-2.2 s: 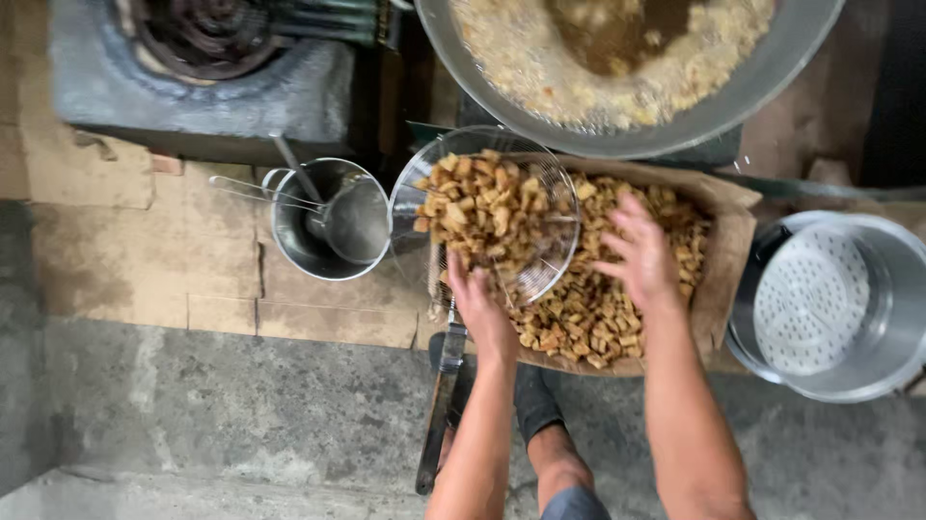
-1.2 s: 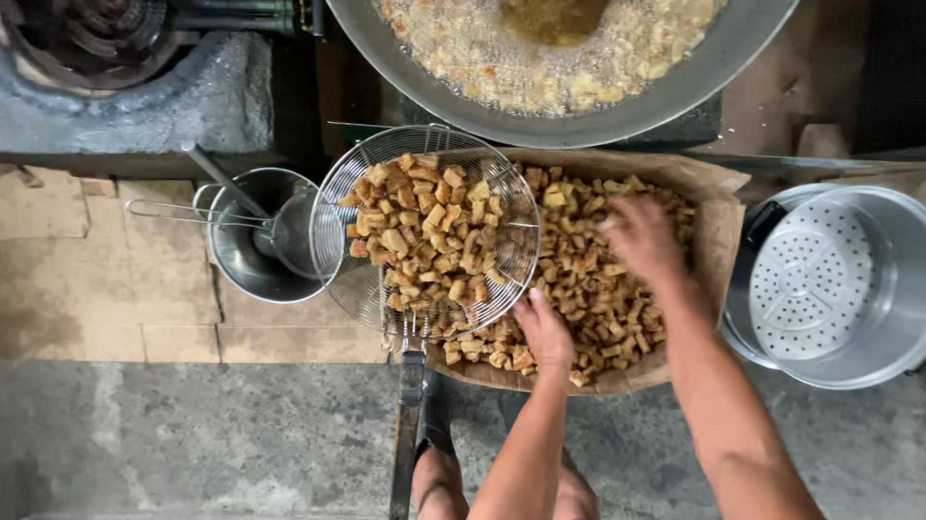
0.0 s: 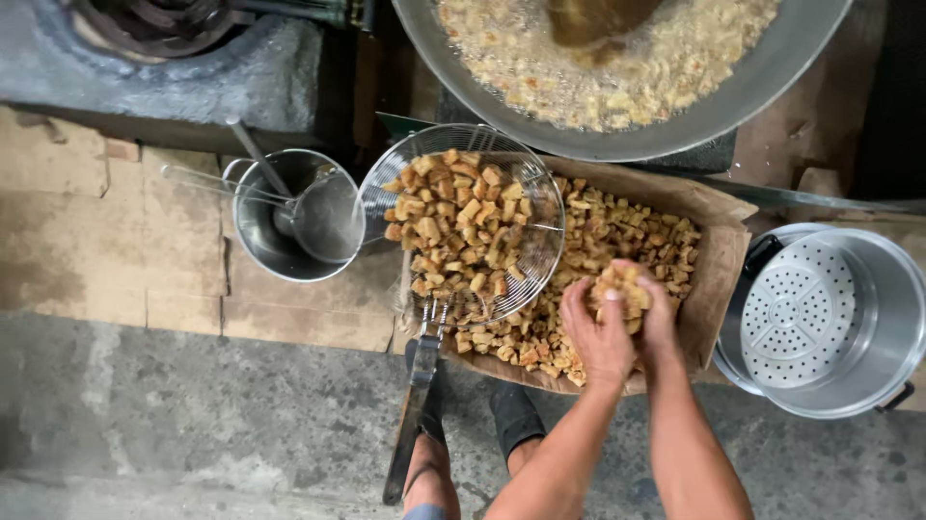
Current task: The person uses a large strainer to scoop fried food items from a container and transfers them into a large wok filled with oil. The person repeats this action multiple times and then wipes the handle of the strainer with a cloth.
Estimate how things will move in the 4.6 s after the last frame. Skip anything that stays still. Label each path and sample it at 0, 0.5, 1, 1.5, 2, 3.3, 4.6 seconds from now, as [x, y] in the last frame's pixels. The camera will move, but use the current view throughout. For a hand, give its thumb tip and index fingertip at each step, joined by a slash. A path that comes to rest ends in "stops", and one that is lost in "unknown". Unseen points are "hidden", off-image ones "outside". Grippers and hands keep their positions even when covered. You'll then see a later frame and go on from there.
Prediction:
large wire strainer with long handle: [457, 243] [457, 243] [457, 243] [457, 243] [457, 243] [457, 243] [450, 262]
heap of golden fried pieces: [459, 224] [459, 224] [459, 224] [459, 224] [459, 224] [459, 224] [448, 244]
left hand: [608, 295]/[582, 283] [474, 265]/[448, 254] [572, 293]/[534, 294] [562, 268]/[530, 283] [559, 273]/[536, 286] [582, 292]/[570, 288] [427, 326]/[418, 306]
right hand: [639, 280]/[614, 262] [620, 203]/[604, 188] [608, 245]/[644, 230] [608, 242]/[622, 230] [596, 256]/[616, 251] [634, 281]/[618, 265] [497, 200]/[502, 178]

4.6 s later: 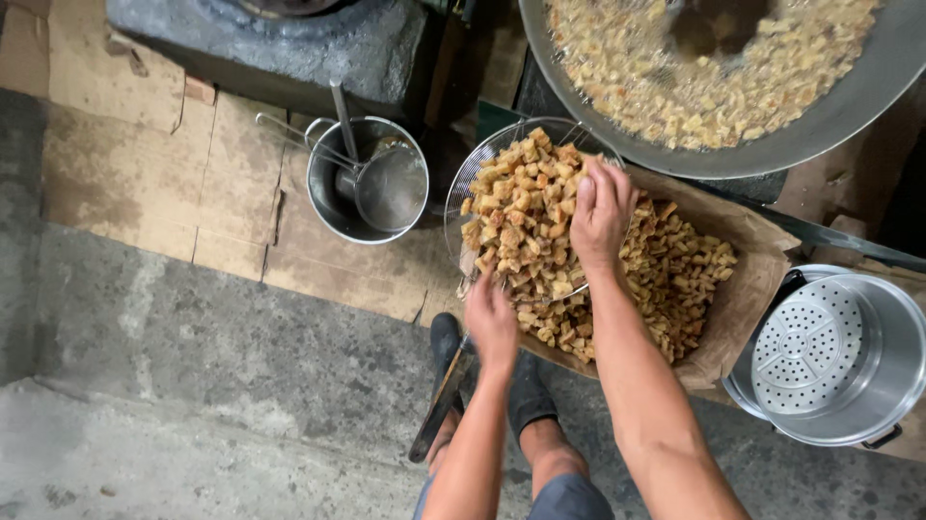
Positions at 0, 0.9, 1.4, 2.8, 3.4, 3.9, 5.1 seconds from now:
large wire strainer with long handle: [525, 231] [522, 235] [636, 236] [725, 102] [731, 51] [738, 32] [683, 22]
heap of golden fried pieces: [527, 214] [531, 220] [652, 220] [694, 52] hidden hidden hidden
left hand: [497, 284]/[488, 266] [469, 414]/[447, 406] [530, 438]/[510, 390] [657, 260]/[639, 272] [668, 260]/[658, 236] [609, 232]/[579, 221] [539, 160]/[518, 144]
right hand: [585, 180]/[591, 162] [468, 363]/[467, 364] [534, 385]/[537, 383] [645, 206]/[668, 203] [641, 202]/[669, 188] [673, 195]/[686, 195] [540, 262]/[542, 224]

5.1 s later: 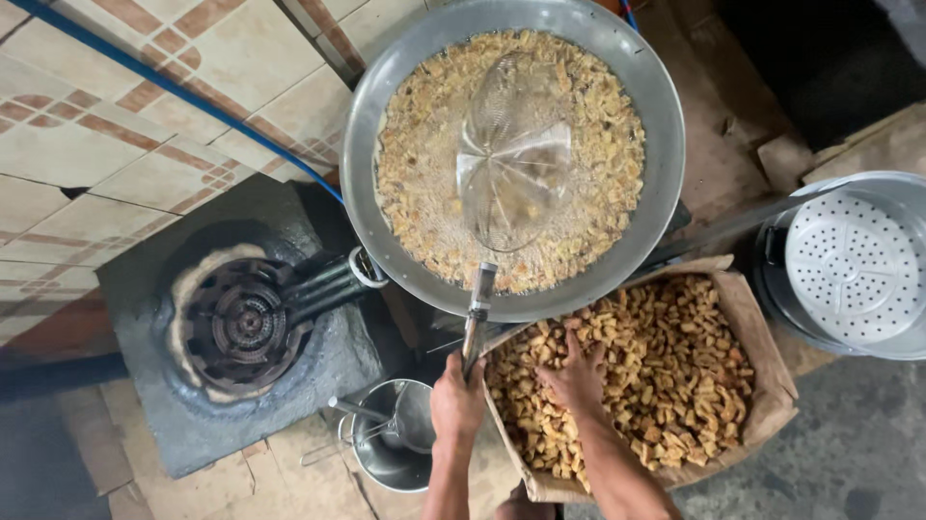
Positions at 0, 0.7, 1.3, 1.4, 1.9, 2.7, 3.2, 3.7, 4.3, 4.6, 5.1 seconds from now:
large wire strainer with long handle: [511, 173] [507, 173] [505, 175] [502, 175] [492, 169] [504, 172] [498, 170] [493, 180] [495, 173] [487, 155] [501, 179]
handful of fried pieces: hidden [589, 369] [625, 406] [625, 403] [514, 176] [523, 160] hidden hidden hidden hidden hidden
handful of fried pieces: hidden hidden hidden hidden hidden hidden [556, 387] [574, 392] [576, 307] [500, 173] [541, 191]
left hand: [481, 360]/[461, 356] [497, 361]/[480, 358] [497, 361]/[483, 363] [495, 363]/[479, 360] [487, 356]/[475, 357] [486, 359]/[470, 346] [491, 362]/[476, 353] [499, 366]/[486, 355] [493, 363]/[478, 356] [485, 352]/[472, 343] [492, 360]/[481, 365]
right hand: [558, 393]/[537, 362] [560, 371]/[570, 351] [620, 381]/[610, 376] [630, 379]/[616, 366] [583, 190]/[571, 187] [526, 400]/[545, 349] [538, 415]/[548, 366] [554, 416]/[553, 379] [585, 289]/[581, 278] [548, 176]/[546, 168] [556, 391]/[600, 340]

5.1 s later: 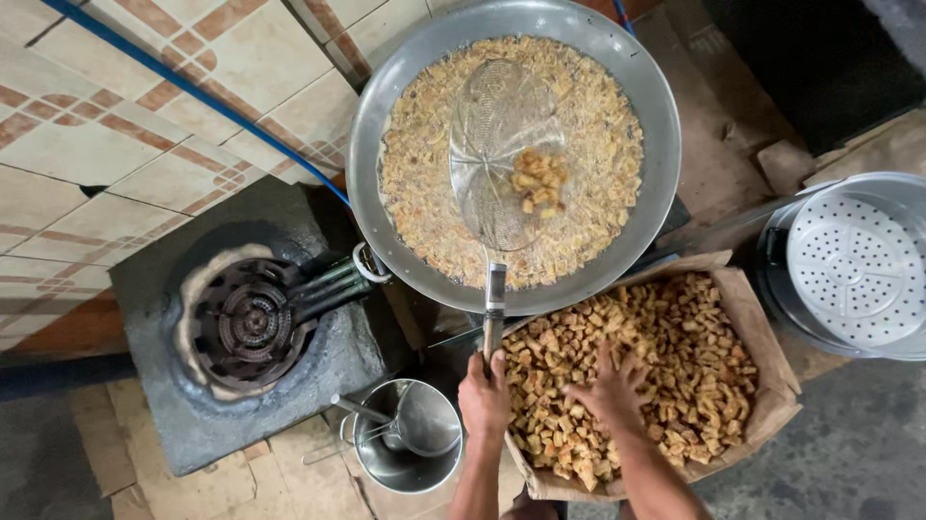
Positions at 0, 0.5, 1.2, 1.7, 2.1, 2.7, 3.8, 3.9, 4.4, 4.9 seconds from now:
large wire strainer with long handle: [505, 176] [517, 190] [522, 155] [561, 163] [486, 150] [488, 176] [481, 171] [485, 179] [492, 177] [457, 160]
handful of fried pieces: hidden hidden [616, 366] [638, 282] [511, 164] [513, 181] hidden hidden hidden hidden
handful of fried pieces: hidden hidden hidden hidden hidden hidden [595, 393] [598, 390] [600, 339] [481, 163]
left hand: [495, 352]/[485, 358] [500, 375]/[489, 382] [490, 353]/[473, 345] [509, 359]/[494, 350] [471, 344]/[463, 341] [472, 358]/[460, 355] [480, 362]/[467, 360] [482, 363]/[467, 359] [481, 364]/[466, 361] [452, 347]/[442, 345]
right hand: [560, 389]/[604, 339] [569, 378]/[614, 341] [594, 375]/[623, 349] [640, 274]/[643, 249] [562, 137]/[564, 138] [575, 378]/[619, 347] [571, 408]/[589, 366] [578, 402]/[591, 363] [607, 322]/[597, 310] [554, 176]/[547, 172]

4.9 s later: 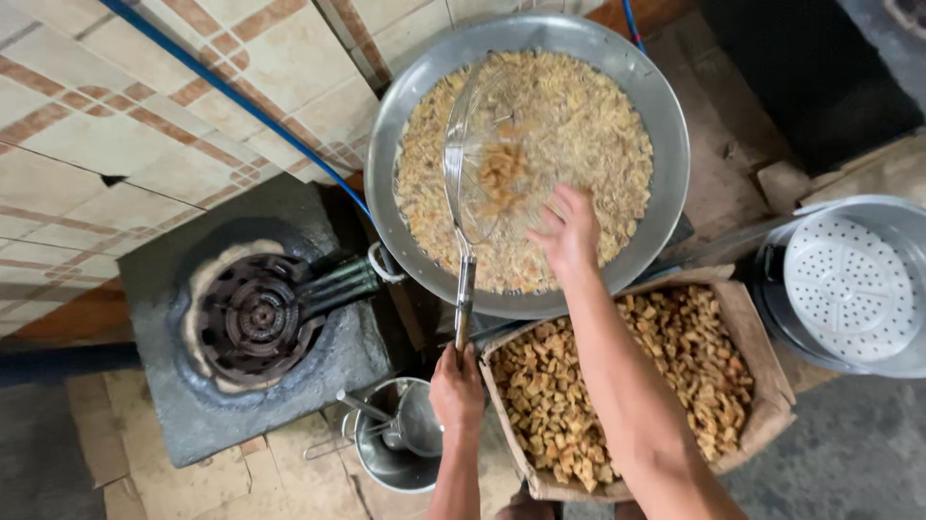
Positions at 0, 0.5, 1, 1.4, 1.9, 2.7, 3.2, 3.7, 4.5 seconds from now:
large wire strainer with long handle: [477, 170] [514, 181] [531, 216] [509, 202] [507, 198] [492, 179] [485, 182] [485, 165] [658, 247]
handful of fried pieces: hidden hidden hidden hidden [594, 397] [509, 184] hidden hidden hidden
left hand: [469, 347]/[459, 346] [494, 363]/[480, 356] [513, 393]/[500, 387] [498, 388]/[486, 379] [498, 381]/[487, 373] [479, 364]/[464, 359] [461, 369]/[446, 356] [518, 375]/[504, 364] [654, 472]/[624, 426]
right hand: [571, 188]/[562, 184] [542, 389]/[577, 364] [543, 390]/[587, 343] [562, 416]/[562, 367] [572, 410]/[584, 377] [554, 167]/[555, 166] [559, 333]/[564, 343] [527, 444]/[519, 401] [733, 468]/[752, 443]

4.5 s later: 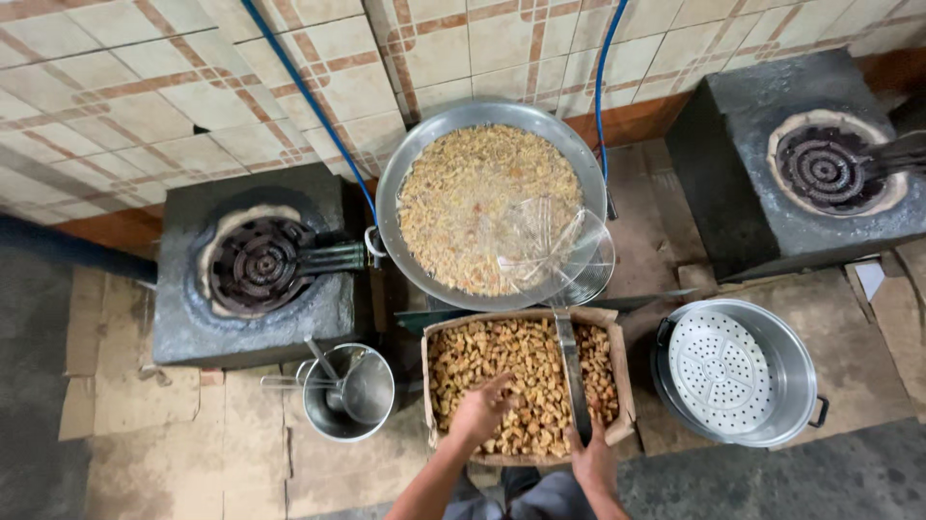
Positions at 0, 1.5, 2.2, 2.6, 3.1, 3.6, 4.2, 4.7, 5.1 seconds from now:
large wire strainer with long handle: [557, 267] [549, 281] [544, 286] [550, 292] [534, 299] [529, 300] [514, 300] [525, 304] [530, 302]
left hand: [511, 400]/[503, 372] [513, 402]/[509, 383] [501, 409]/[498, 396] [487, 407]/[486, 391] [496, 416]/[494, 404] [492, 419]/[489, 402] [458, 391]/[461, 369] [476, 408]/[471, 381] [494, 404]/[493, 375]
right hand: [566, 420]/[585, 412] [601, 419]/[614, 403] [587, 419]/[604, 406] [578, 424]/[600, 402] [570, 415]/[590, 400] [573, 420]/[595, 399] [548, 424]/[571, 424] [557, 429]/[576, 419] [575, 429]/[595, 407]

